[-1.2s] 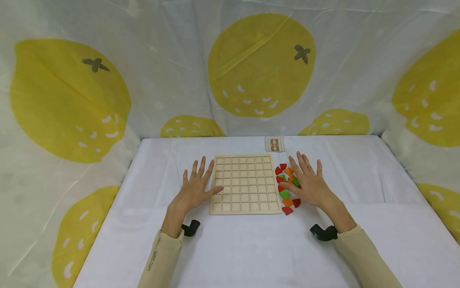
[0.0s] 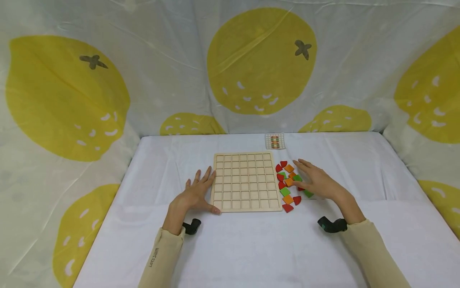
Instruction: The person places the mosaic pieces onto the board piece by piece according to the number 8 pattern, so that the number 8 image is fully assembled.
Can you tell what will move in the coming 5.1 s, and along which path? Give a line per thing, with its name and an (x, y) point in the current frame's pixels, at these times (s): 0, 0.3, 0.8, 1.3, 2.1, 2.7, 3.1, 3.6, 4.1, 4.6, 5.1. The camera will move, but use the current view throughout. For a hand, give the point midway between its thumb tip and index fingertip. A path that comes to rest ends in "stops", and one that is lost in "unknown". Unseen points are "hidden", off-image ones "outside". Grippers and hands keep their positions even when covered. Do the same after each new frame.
red quarter-circle mosaic piece: (284, 164) (284, 164) (284, 164) (284, 164) (283, 163) (282, 162) (266, 161) (253, 163) stops
right hand: (286, 173) (290, 177) (287, 176) (282, 167) (279, 164) (276, 163) (259, 163) (246, 164) (246, 164) (246, 164) (271, 166)

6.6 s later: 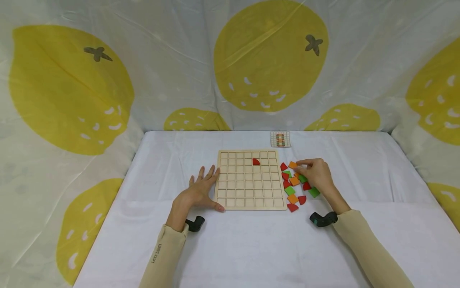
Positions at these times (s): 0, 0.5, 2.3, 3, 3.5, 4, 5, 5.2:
orange square mosaic piece: (293, 165) (292, 164) (250, 161) stops
right hand: (289, 167) (288, 165) (244, 161) (242, 161) (261, 162) (280, 169) (284, 175) (284, 175)

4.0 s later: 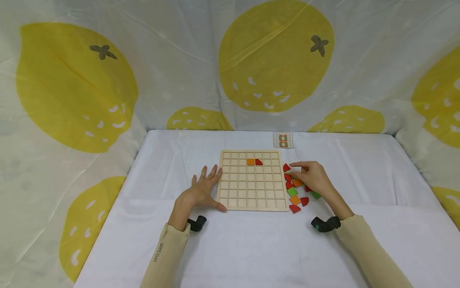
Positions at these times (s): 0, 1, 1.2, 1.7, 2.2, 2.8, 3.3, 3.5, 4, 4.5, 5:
green square mosaic piece: hidden (292, 174) (292, 173) (292, 171) (296, 166) (298, 166) (297, 164) (296, 160) (270, 165) (262, 169) (260, 169)
red quarter-circle mosaic piece: (288, 178) (288, 178) (288, 178) (288, 174) (292, 170) stops
right hand: (282, 170) (287, 176) (286, 176) (287, 174) (291, 170) (294, 167) (293, 165) (291, 162) (265, 165) (256, 168) (255, 168)

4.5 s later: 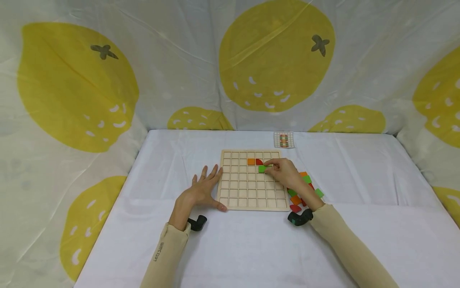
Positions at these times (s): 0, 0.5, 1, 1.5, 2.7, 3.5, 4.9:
right hand: (257, 168) (256, 168) (257, 167) (282, 169) (290, 170) (286, 172) (288, 175)

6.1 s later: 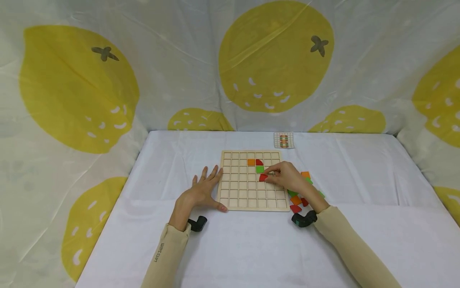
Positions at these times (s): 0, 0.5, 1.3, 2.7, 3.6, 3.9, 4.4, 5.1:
orange square mosaic piece: (305, 174) (305, 174) (305, 174) (305, 174) (300, 171) (296, 170) (267, 175) (254, 177)
right hand: (257, 178) (254, 178) (261, 176) (301, 172) (297, 173) (293, 172) (263, 176) (248, 178)

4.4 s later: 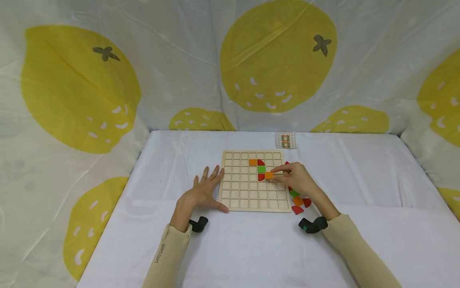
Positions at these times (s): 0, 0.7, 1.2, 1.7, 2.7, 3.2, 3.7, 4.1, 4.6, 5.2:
orange square mosaic piece: (269, 175) (255, 177) stops
red quarter-circle mosaic piece: (287, 163) (287, 163) (287, 163) (287, 163) (287, 163) (288, 165) (289, 168) (289, 167) (285, 167) (255, 177)
right hand: (265, 177) (250, 178) (249, 177) (249, 177) (283, 167) (282, 167) (286, 169) (286, 169) (280, 168) (250, 178)

